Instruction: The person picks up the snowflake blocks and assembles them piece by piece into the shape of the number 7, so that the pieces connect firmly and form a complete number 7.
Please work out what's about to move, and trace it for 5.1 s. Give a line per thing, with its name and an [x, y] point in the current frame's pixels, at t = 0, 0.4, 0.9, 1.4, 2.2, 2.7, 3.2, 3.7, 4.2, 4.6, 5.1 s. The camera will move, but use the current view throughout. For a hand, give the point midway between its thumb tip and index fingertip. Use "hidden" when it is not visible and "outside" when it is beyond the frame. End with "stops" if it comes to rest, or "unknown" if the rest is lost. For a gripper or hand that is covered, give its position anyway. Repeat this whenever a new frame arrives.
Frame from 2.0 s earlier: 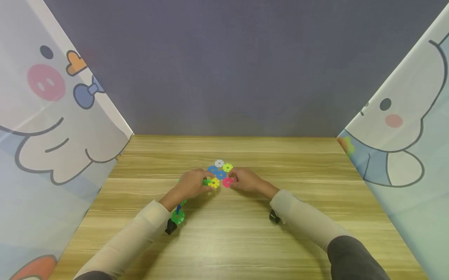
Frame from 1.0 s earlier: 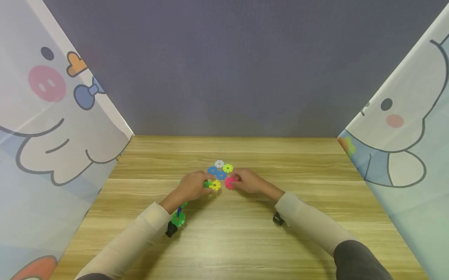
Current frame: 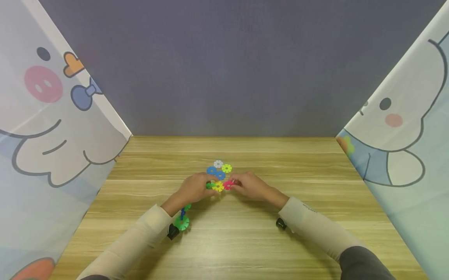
right hand: [228, 189] [227, 190] [226, 189] [224, 188] [227, 189] [230, 177] [227, 171] [225, 170] [226, 170] [229, 170] [230, 170]

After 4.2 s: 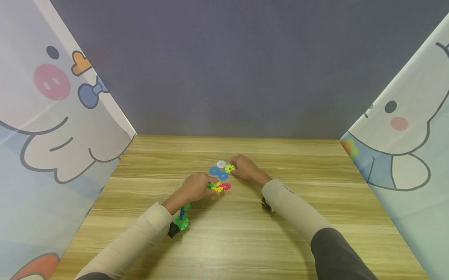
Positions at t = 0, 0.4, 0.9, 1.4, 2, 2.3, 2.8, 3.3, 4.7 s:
lime yellow snowflake block: [230, 168] [232, 169] [233, 170] [234, 173] [238, 179] [239, 182] stops
right hand: [229, 170] [233, 170] [233, 170] [235, 175] [238, 180] [239, 182] stops

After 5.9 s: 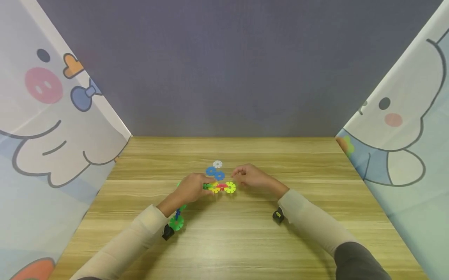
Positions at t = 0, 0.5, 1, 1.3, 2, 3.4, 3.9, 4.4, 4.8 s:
blue snowflake block: [220, 176] [220, 176] [220, 176] [220, 176] [221, 177] [235, 178] stops
right hand: [232, 180] [226, 176] [220, 176] [219, 178] [220, 178] [235, 182] stops

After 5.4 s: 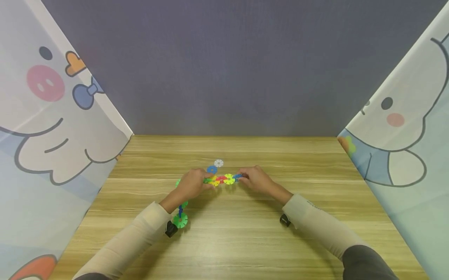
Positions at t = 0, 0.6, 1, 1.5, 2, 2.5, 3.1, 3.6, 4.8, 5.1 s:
multicolored snowflake block assembly: [182, 206] [183, 206] [180, 205] [180, 195] [176, 188] [174, 189] [168, 189] [165, 189] stops
pink snowflake block: [222, 179] [223, 179] [221, 180] [220, 178] [218, 180] [217, 181] [212, 183] [209, 184] stops
lime yellow snowflake block: [229, 179] [231, 179] [229, 181] [227, 180] [224, 181] [223, 183] [219, 184] [215, 186] stops
blue snowflake block: [237, 177] [238, 177] [237, 178] [235, 177] [231, 179] [229, 180] [225, 183] [222, 185] stops
left hand: [213, 185] [214, 185] [213, 186] [215, 183] [223, 184] [222, 186] [217, 188] [214, 191] stops
right hand: [237, 182] [237, 182] [235, 184] [234, 183] [230, 184] [228, 186] [229, 185] [224, 178] [210, 171] [211, 171]

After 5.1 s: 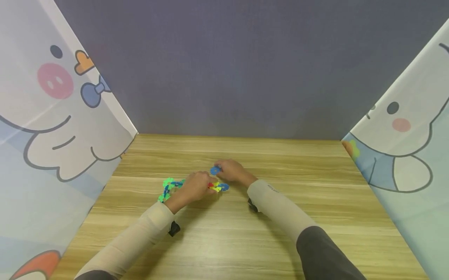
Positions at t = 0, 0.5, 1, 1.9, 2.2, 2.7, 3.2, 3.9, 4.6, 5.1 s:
blue snowflake block: [215, 170] [216, 171] [221, 171] [232, 179] [235, 182] stops
right hand: [214, 172] [215, 173] [221, 171] [230, 179] [234, 182] stops

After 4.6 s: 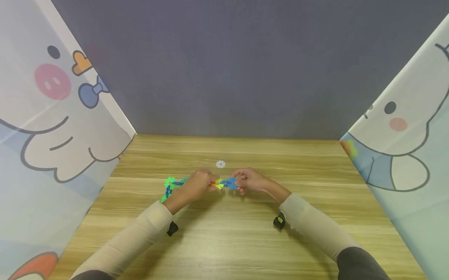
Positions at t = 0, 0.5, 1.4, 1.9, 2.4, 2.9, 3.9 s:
right hand: [232, 185] [231, 183] [227, 171] [223, 168] [220, 164] [220, 164] [222, 168]

